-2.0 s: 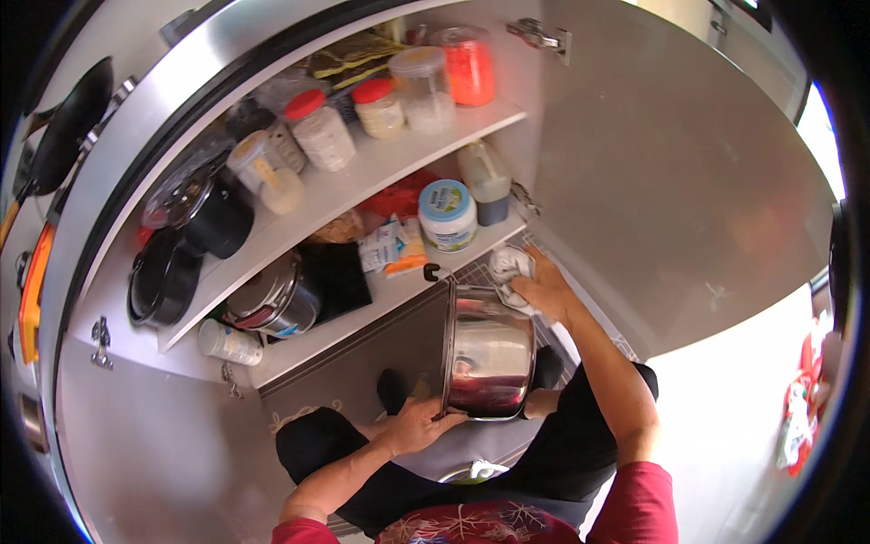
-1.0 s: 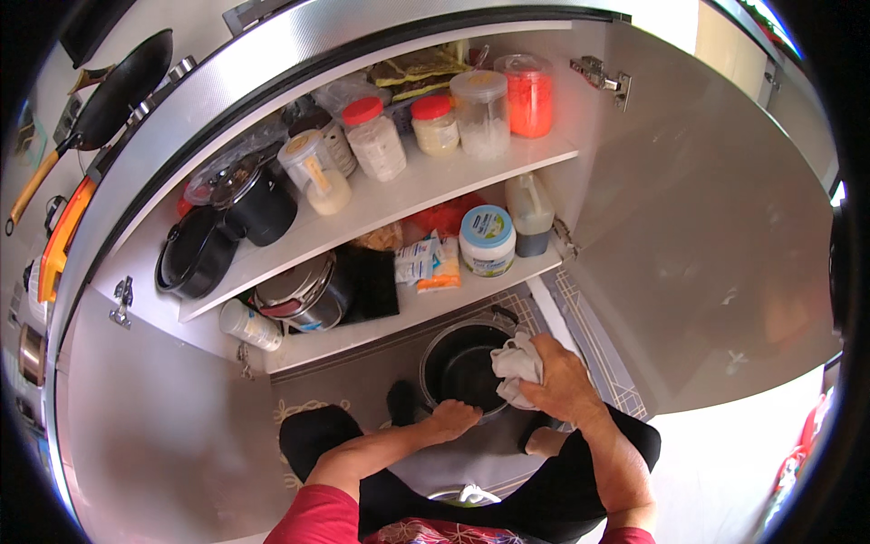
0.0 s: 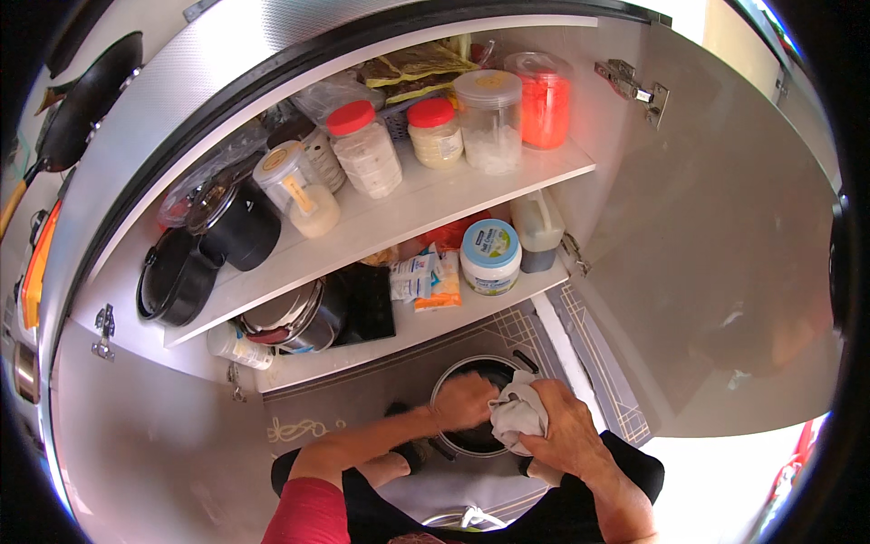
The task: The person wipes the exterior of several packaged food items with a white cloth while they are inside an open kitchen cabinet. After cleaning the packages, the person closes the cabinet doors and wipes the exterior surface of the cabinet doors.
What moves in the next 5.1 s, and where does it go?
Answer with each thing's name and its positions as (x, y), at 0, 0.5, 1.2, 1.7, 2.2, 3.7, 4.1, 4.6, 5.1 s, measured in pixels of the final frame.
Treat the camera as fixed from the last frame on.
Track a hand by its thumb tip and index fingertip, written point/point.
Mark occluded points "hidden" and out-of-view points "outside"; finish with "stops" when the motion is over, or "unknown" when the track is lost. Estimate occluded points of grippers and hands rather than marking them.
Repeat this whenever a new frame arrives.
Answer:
white cloth: (518, 412) (505, 413) (519, 397) (560, 391) (485, 408) (484, 366) (421, 420) (467, 384) (511, 353)
blue salt bag with mountain print: (411, 279) (411, 279) (401, 287) (506, 374) (465, 361) (475, 401) (415, 352) (420, 374) (442, 396)
left hand: (493, 406)/(490, 396) (428, 305)/(422, 290) (384, 282)/(386, 283) (455, 323)/(463, 333) (438, 381)/(475, 363) (437, 368)/(488, 351) (398, 363)/(438, 346) (404, 375)/(440, 347) (424, 403)/(453, 375)
right hand: (519, 435)/(530, 387) (505, 447)/(518, 392) (520, 425)/(536, 373) (556, 398)/(558, 349) (486, 415)/(514, 372) (490, 372)/(499, 321) (438, 440)/(413, 412) (486, 394)/(480, 352) (513, 364)/(530, 315)

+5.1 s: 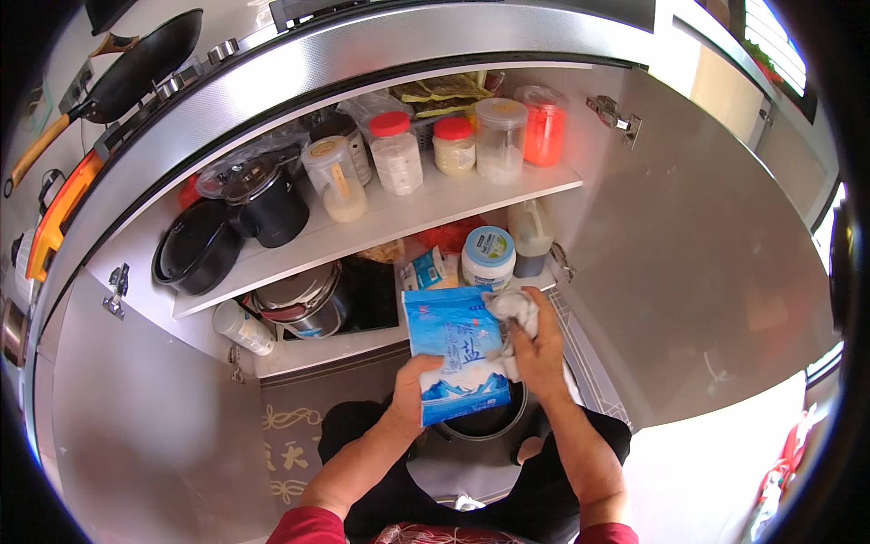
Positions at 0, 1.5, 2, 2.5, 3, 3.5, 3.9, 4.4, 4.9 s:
white cloth: (513, 320) (452, 405) (458, 319) (397, 418) (459, 321) (472, 420) (446, 339) (446, 449) (443, 393)
blue salt bag with mountain print: (455, 352) (427, 331) (442, 384) (424, 350) (420, 369) (404, 359) (434, 375) (432, 366) (441, 356)
left hand: (440, 358)/(463, 341) (423, 343)/(454, 340) (447, 369)/(480, 359) (420, 340)/(465, 331) (417, 338)/(456, 321) (397, 328)/(446, 314) (434, 343)/(476, 339) (430, 346)/(466, 333) (453, 343)/(481, 334)
right hand: (514, 330)/(528, 288) (451, 415)/(446, 374) (461, 338)/(470, 297) (413, 421)/(390, 395) (461, 341)/(477, 308) (480, 424)/(465, 396) (460, 366)/(452, 322) (479, 457)/(429, 441) (462, 413)/(435, 392)

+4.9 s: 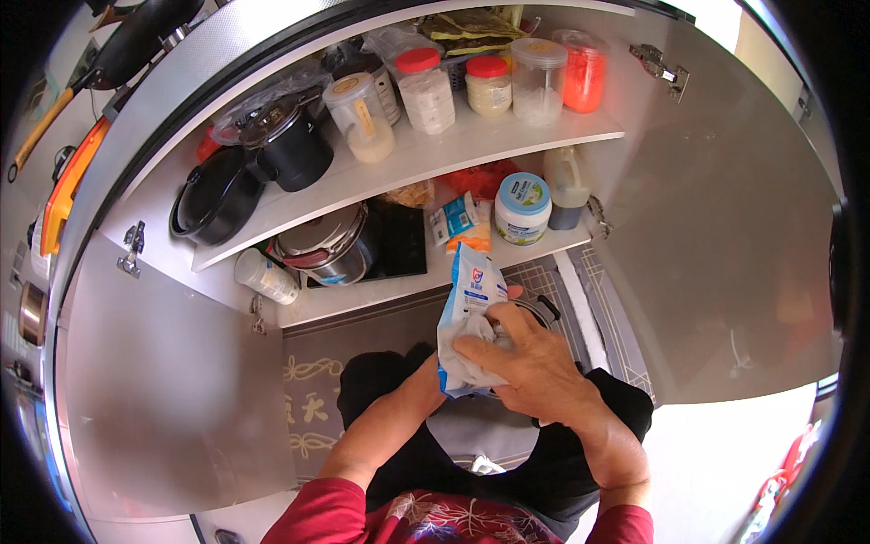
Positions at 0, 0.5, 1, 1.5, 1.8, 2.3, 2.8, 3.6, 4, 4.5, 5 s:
white cloth: (470, 348) (495, 300) (502, 333) (498, 354) (491, 385) (461, 335) (514, 308) (492, 371) (535, 312) (496, 318) (484, 297)
blue salt bag with mountain print: (470, 307) (465, 336) (445, 331) (421, 315) (423, 314) (463, 312) (476, 329) (490, 301) (498, 328) (496, 317) (491, 328)
left hand: (484, 293)/(514, 285) (471, 301)/(503, 295) (461, 294)/(493, 282) (425, 271)/(470, 246) (421, 279)/(466, 253) (465, 295)/(510, 297) (485, 301)/(511, 313) (484, 292)/(491, 296) (497, 320)/(502, 301) (498, 343)/(500, 302) (499, 349)/(495, 295)
right hand: (489, 373)/(461, 348) (503, 334)/(490, 288) (512, 356)/(489, 300) (489, 360)/(483, 323) (499, 391)/(472, 346) (479, 362)/(451, 320) (523, 328)/(509, 279) (513, 394)/(488, 364) (545, 327)/(539, 283) (519, 336)/(504, 297) (503, 319)/(487, 282)

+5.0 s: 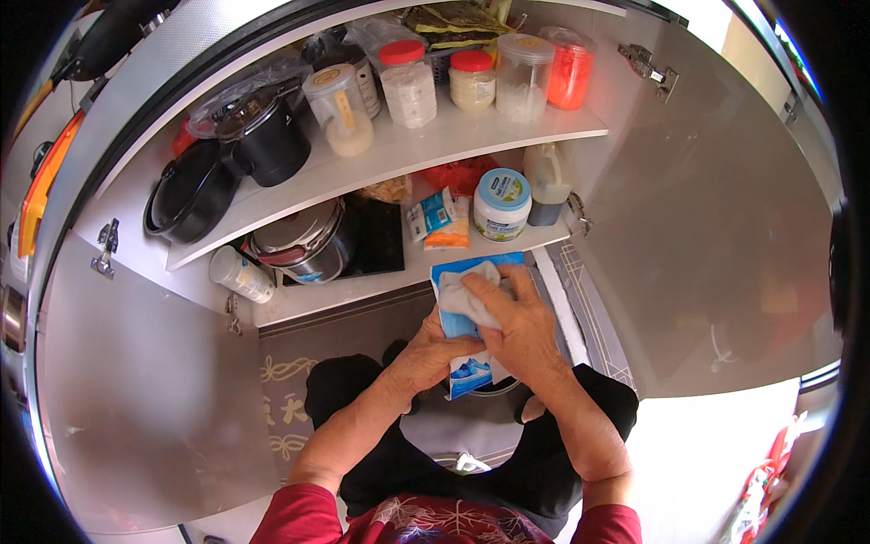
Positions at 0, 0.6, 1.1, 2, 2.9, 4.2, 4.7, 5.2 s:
white cloth: (469, 295) (485, 271) (467, 298) (454, 337) (489, 272) (531, 298) (556, 348) (464, 339)
blue salt bag with mountain print: (476, 326) (455, 313) (402, 285) (469, 296) (475, 334) (483, 326) (459, 304) (464, 273)
left hand: (484, 348)/(479, 293) (467, 326)/(459, 282) (392, 271)/(420, 256) (389, 283)/(479, 278) (454, 303)/(483, 295) (448, 302)/(471, 290) (416, 276)/(451, 269) (420, 265)/(452, 258)
right hand: (488, 318)/(473, 280) (499, 288)/(490, 256) (474, 318)/(480, 273) (477, 355)/(453, 319) (499, 303)/(487, 258) (526, 315)/(519, 269) (555, 351)/(539, 315) (480, 367)/(463, 333)

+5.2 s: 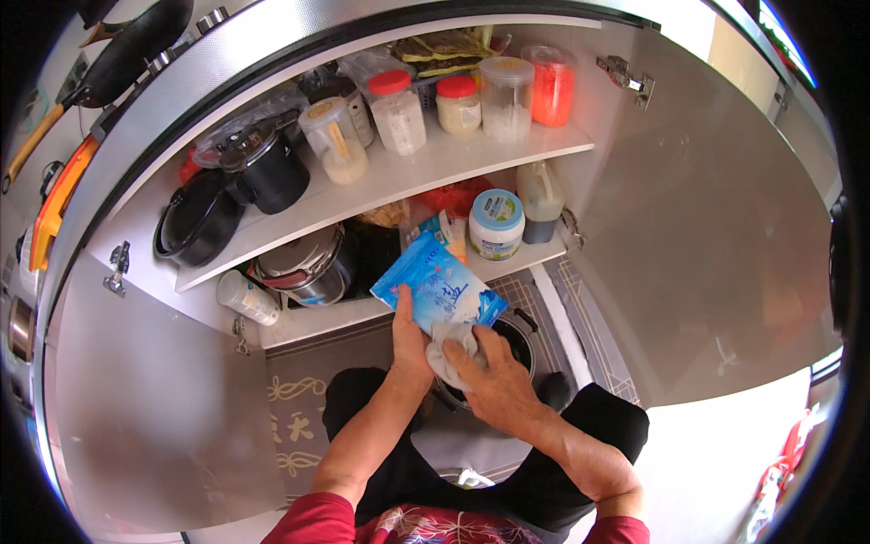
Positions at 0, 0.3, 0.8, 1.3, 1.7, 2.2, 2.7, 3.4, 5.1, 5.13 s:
white cloth: (451, 352) (479, 378) (563, 323) (571, 311) (552, 312) (528, 321) (506, 330) (496, 341) (481, 350) (481, 349)
blue salt bag with mountain print: (439, 288) (449, 309) (438, 330) (458, 339) (497, 208) (510, 202) (496, 201) stops
left hand: (409, 284)/(441, 276) (445, 307)/(451, 296) (417, 310)/(433, 309) (447, 330)/(452, 328) (487, 207)/(481, 201) (494, 196)/(483, 192) (491, 214)/(458, 197) (431, 267)/(432, 274) (427, 266)/(428, 256) (429, 266)/(430, 256)
right hand: (469, 379)/(450, 347) (495, 390)/(465, 359) (565, 325)/(564, 288) (573, 316)/(574, 279) (560, 338)/(556, 293) (537, 358)/(529, 307) (520, 366)/(507, 318) (513, 366)/(498, 329) (495, 379)/(478, 340) (495, 378)/(478, 340)

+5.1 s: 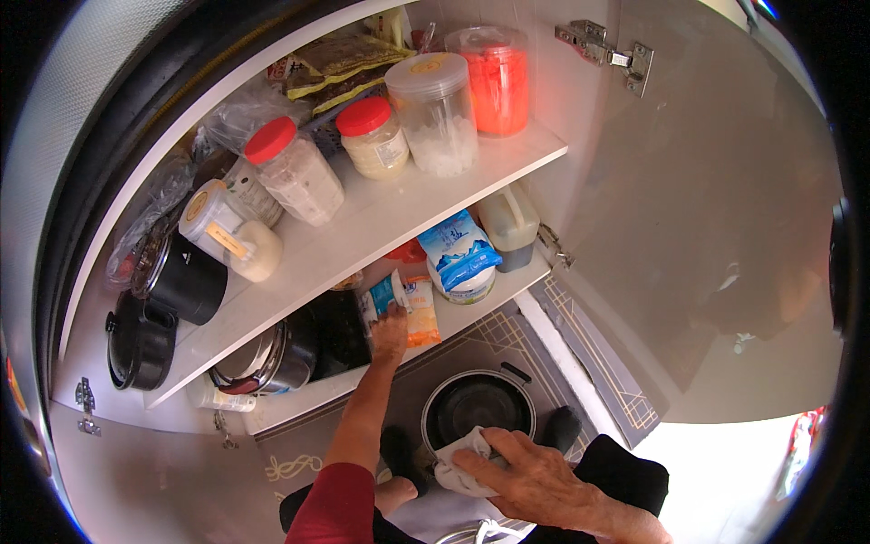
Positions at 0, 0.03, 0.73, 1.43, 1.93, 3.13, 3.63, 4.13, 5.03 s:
white cloth: (464, 464) (464, 463) (468, 465) (467, 467) (469, 463) (463, 414) (394, 469) (400, 464) (476, 422)
white and teal salt bag: (383, 296) (385, 295) (376, 291) (386, 310) (381, 313) (423, 469) (425, 483) (423, 493) (387, 475)
left hand: (399, 321)/(397, 309) (401, 320)/(400, 309) (377, 313)/(377, 305) (415, 333)/(389, 304) (380, 335)/(369, 318) (427, 460)/(440, 414) (434, 475)/(429, 424) (448, 476)/(436, 416) (415, 474)/(407, 427)
right hand: (487, 489)/(457, 459) (486, 488)/(457, 459) (494, 481)/(463, 460) (487, 482)/(466, 462) (487, 476)/(469, 460) (477, 436)/(468, 402) (428, 474)/(394, 459) (424, 475)/(388, 466) (491, 414)/(470, 373)

